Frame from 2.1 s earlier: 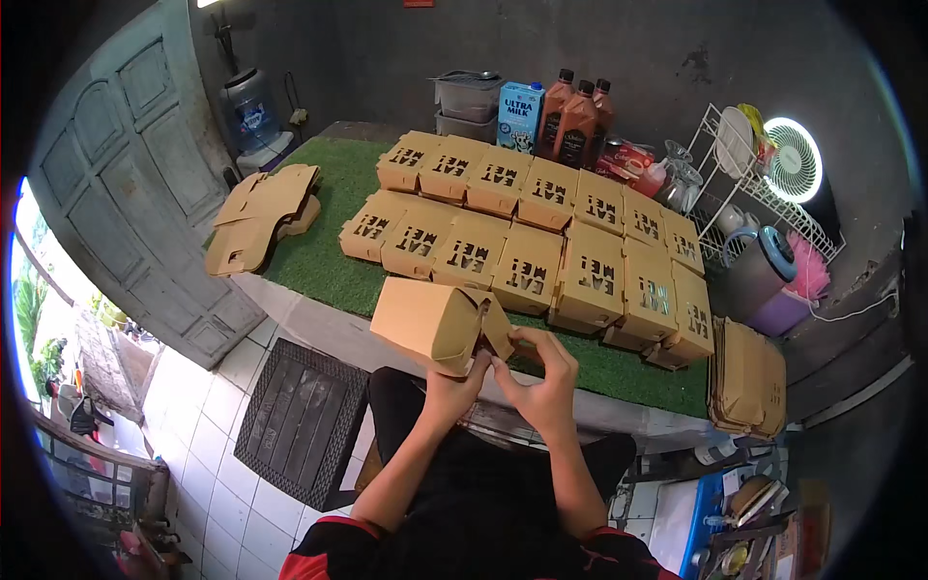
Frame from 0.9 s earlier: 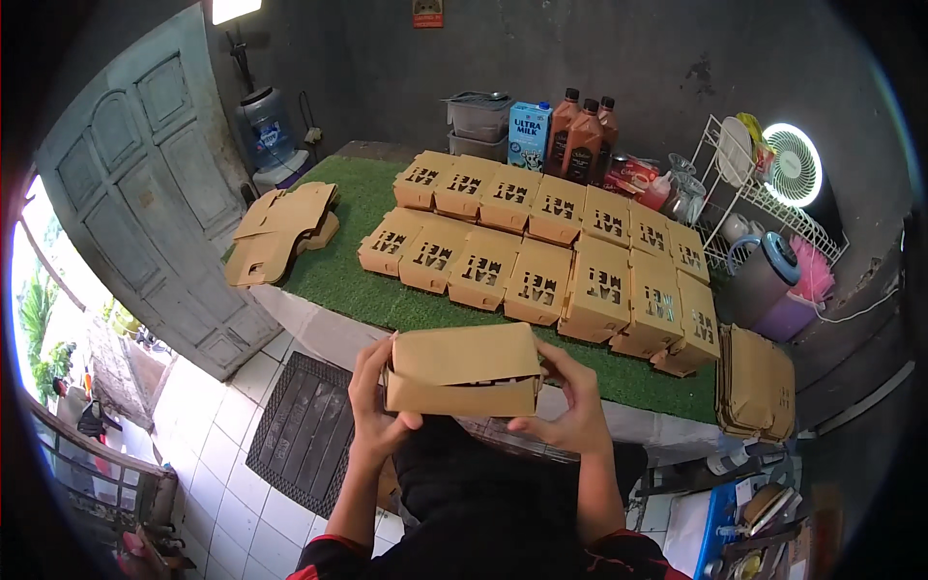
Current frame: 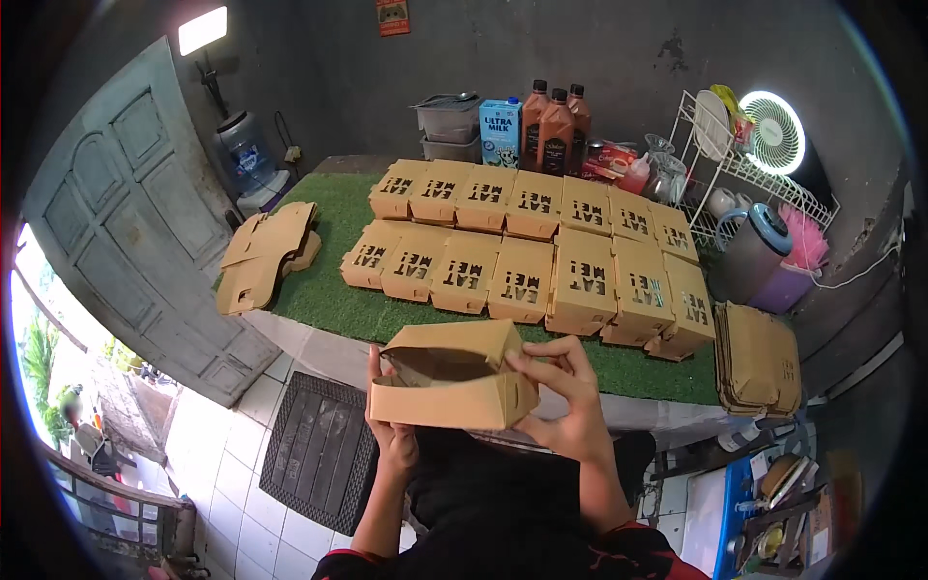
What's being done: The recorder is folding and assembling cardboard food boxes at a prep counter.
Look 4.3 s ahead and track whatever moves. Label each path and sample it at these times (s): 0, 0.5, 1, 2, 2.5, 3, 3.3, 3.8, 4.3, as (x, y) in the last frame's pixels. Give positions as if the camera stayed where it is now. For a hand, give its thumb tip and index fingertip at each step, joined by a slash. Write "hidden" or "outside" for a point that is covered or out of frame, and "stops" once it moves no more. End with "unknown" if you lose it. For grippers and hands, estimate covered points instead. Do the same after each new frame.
brown cardboard EAT ME food box: (450, 377) (470, 387) (495, 416) (504, 404) (493, 368) (465, 297) (498, 265) (512, 260) (521, 261)
left hand: (402, 422)/(366, 350) (433, 429)/(395, 360) (460, 457)/(423, 405) (465, 397)/(473, 366) (438, 397)/(428, 345) (438, 332)/(418, 288) (464, 271)/(462, 238) (479, 253)/(483, 243) (489, 254)/(495, 250)
right hand: (509, 414)/(513, 352) (532, 424)/(542, 380) (540, 455)/(559, 398) (527, 393)/(545, 347) (538, 372)/(559, 323) (502, 391)/(531, 334) (614, 344)/(634, 314) (581, 343)/(603, 300) (570, 334)/(578, 301)

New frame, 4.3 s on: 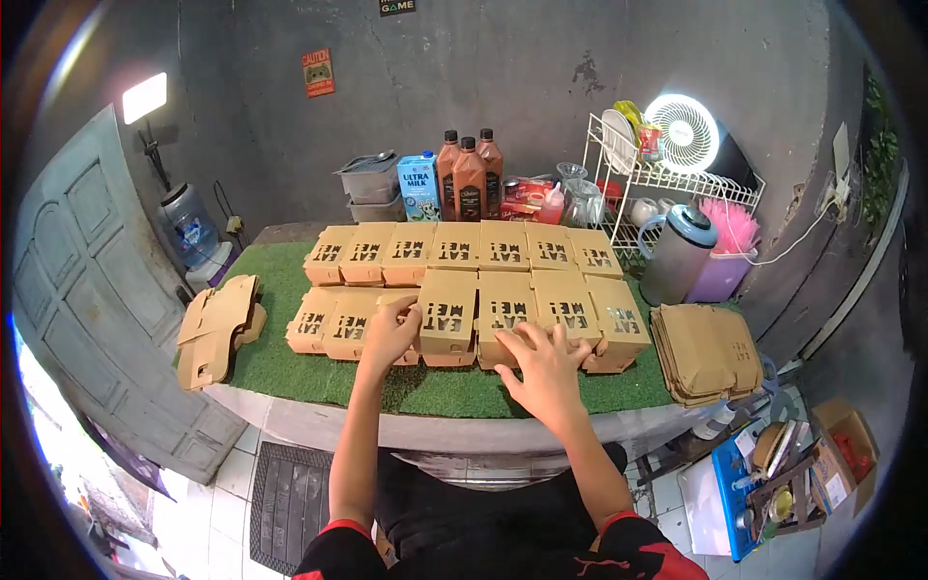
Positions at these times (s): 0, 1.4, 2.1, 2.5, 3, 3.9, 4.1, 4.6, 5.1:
brown cardboard EAT ME food box: (708, 349) (708, 349) (708, 349) (708, 349) (708, 349) (708, 349) (709, 348) (718, 328) (840, 363)
left hand: (417, 307)/(423, 302) (462, 349)/(461, 321) (473, 356)/(466, 306) (478, 343)/(467, 298) (506, 221)/(503, 213) (495, 318)/(494, 267) (481, 481)/(494, 458) (494, 503)/(502, 491) (583, 498)/(605, 478)
right hand: (503, 369)/(505, 337) (517, 344)/(506, 332) (546, 354)/(570, 305) (549, 351)/(571, 311) (647, 346)/(660, 325) (676, 386)/(700, 370) (675, 381)/(688, 367) (735, 341)/(738, 340) (866, 449)/(856, 453)

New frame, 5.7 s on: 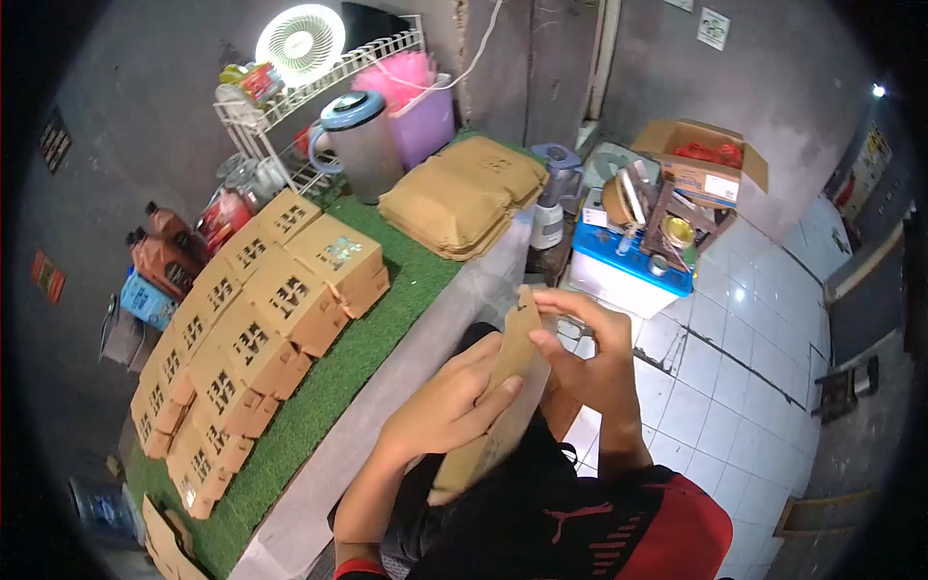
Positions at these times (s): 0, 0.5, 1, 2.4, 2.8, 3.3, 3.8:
brown cardboard EAT ME food box: (503, 394) (443, 419) (442, 420) (435, 418) (443, 414) (445, 419) (446, 403)
left hand: (518, 384)/(530, 354) (431, 384)/(435, 373) (432, 372)/(440, 373) (415, 396)/(414, 382) (440, 405)/(438, 377) (444, 430)/(425, 382) (488, 457)/(482, 423)
right hand: (533, 339)/(545, 296) (471, 365)/(453, 359) (472, 372)/(457, 373) (442, 412)/(438, 395) (446, 386)/(452, 374) (448, 411)/(442, 382) (485, 352)/(437, 328)

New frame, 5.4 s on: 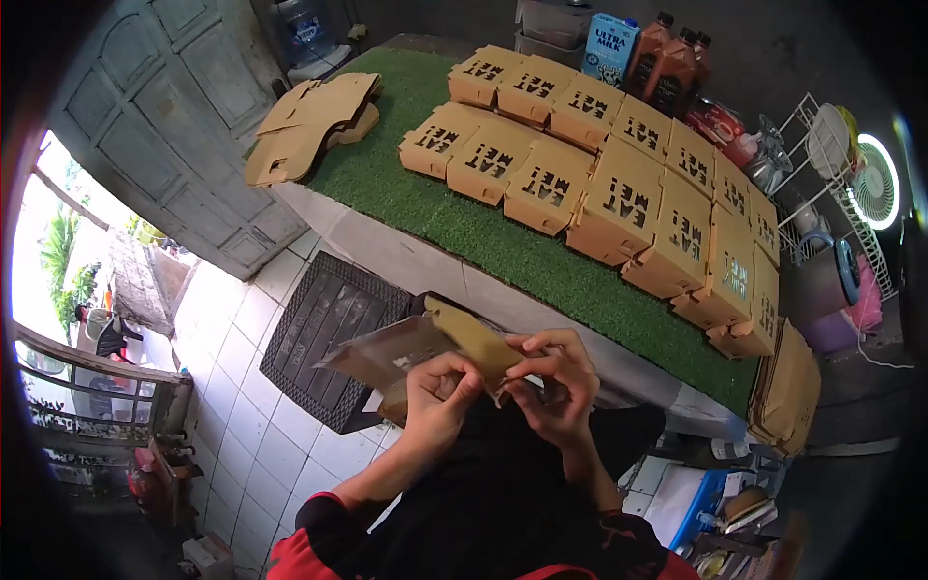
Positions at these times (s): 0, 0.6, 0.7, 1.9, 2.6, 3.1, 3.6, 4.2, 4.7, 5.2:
brown cardboard EAT ME food box: (432, 355) (385, 304) (399, 315) (437, 316) (449, 297) (402, 302) (429, 222) (418, 242) (418, 337) (417, 347)
left hand: (478, 374)/(482, 370) (469, 358)/(462, 334) (466, 352)/(457, 328) (461, 328)/(470, 320) (489, 344)/(487, 306) (482, 342)/(463, 306) (489, 287)/(481, 255) (404, 317)/(416, 310) (435, 345)/(424, 339) (449, 355)/(436, 346)
right hand: (496, 390)/(504, 379) (491, 358)/(500, 345) (486, 348)/(496, 336) (508, 339)/(494, 319) (519, 322)/(510, 289) (492, 345)/(495, 273) (474, 296)/(476, 276) (480, 316)/(480, 306) (467, 339)/(484, 328) (474, 345)/(482, 340)

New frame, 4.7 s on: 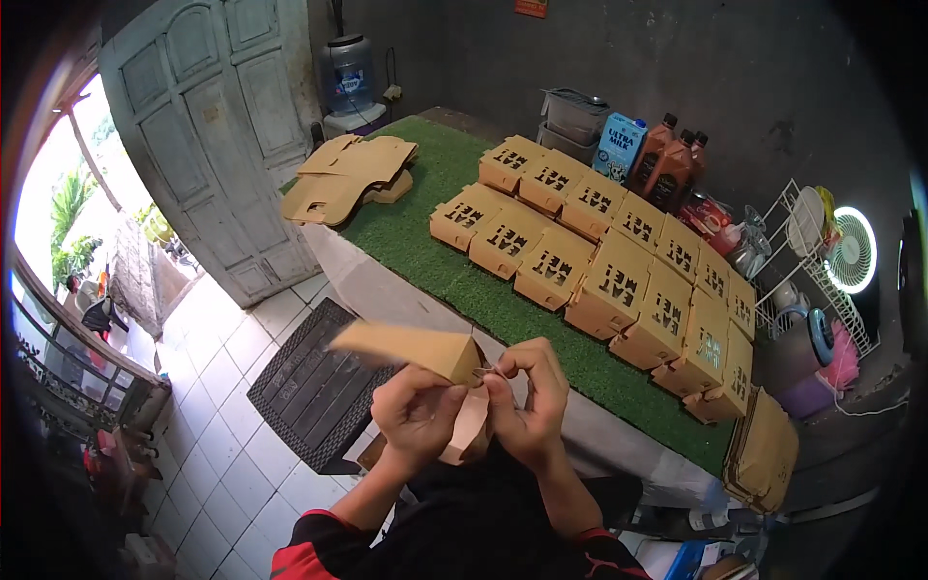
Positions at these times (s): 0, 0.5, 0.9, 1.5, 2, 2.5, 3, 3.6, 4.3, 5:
brown cardboard EAT ME food box: (442, 371) (440, 379) (444, 380) (452, 371) (420, 348) (409, 356) (453, 289) (447, 304) (444, 318) (456, 328)
left hand: (453, 381)/(445, 375) (464, 390)/(454, 382) (469, 392)/(460, 382) (469, 384)/(465, 375) (467, 366)/(468, 361) (460, 378)/(455, 356) (437, 372)/(450, 356) (457, 374)/(455, 363) (478, 360)/(482, 354) (490, 358)/(494, 352)
right hand: (484, 375)/(499, 368) (490, 381)/(497, 378) (492, 382)/(501, 383) (491, 389)/(498, 386) (476, 391)/(497, 355) (477, 405)/(503, 355) (497, 398)/(499, 337) (506, 338)/(494, 342) (500, 348)/(504, 344) (509, 353)/(516, 347)

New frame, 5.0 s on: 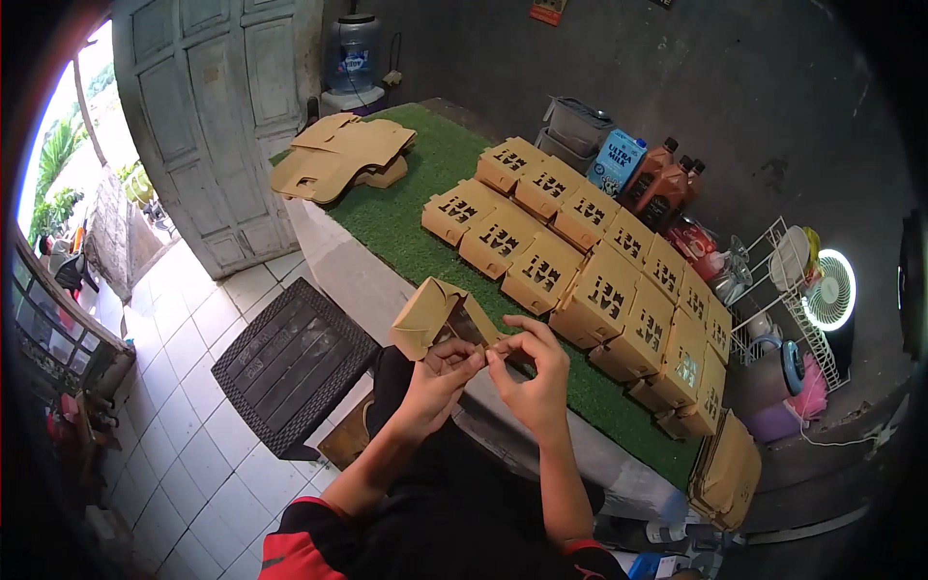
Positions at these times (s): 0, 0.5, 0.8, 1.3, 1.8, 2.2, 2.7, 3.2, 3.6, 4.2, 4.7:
brown cardboard EAT ME food box: (442, 323) (428, 340) (411, 355) (448, 331) (476, 352) (484, 361) (489, 373) (473, 386) (484, 349) (529, 246) (547, 251)
left hand: (474, 358)/(478, 352) (464, 364)/(463, 345) (457, 368)/(455, 350) (484, 433)/(492, 405) (435, 414)/(415, 339) (451, 400)/(394, 297) (460, 416)/(405, 318) (446, 395)/(411, 316) (451, 365)/(421, 301) (527, 231)/(512, 193) (538, 247)/(530, 213)
right hand: (494, 354)/(502, 349) (480, 374)/(490, 358) (466, 386)/(485, 349) (505, 360)/(512, 342) (532, 379)/(541, 336) (516, 440)/(569, 354) (519, 440)/(562, 388) (505, 438)/(530, 380) (513, 377)/(531, 366) (623, 372)/(654, 351) (590, 341)/(620, 307)

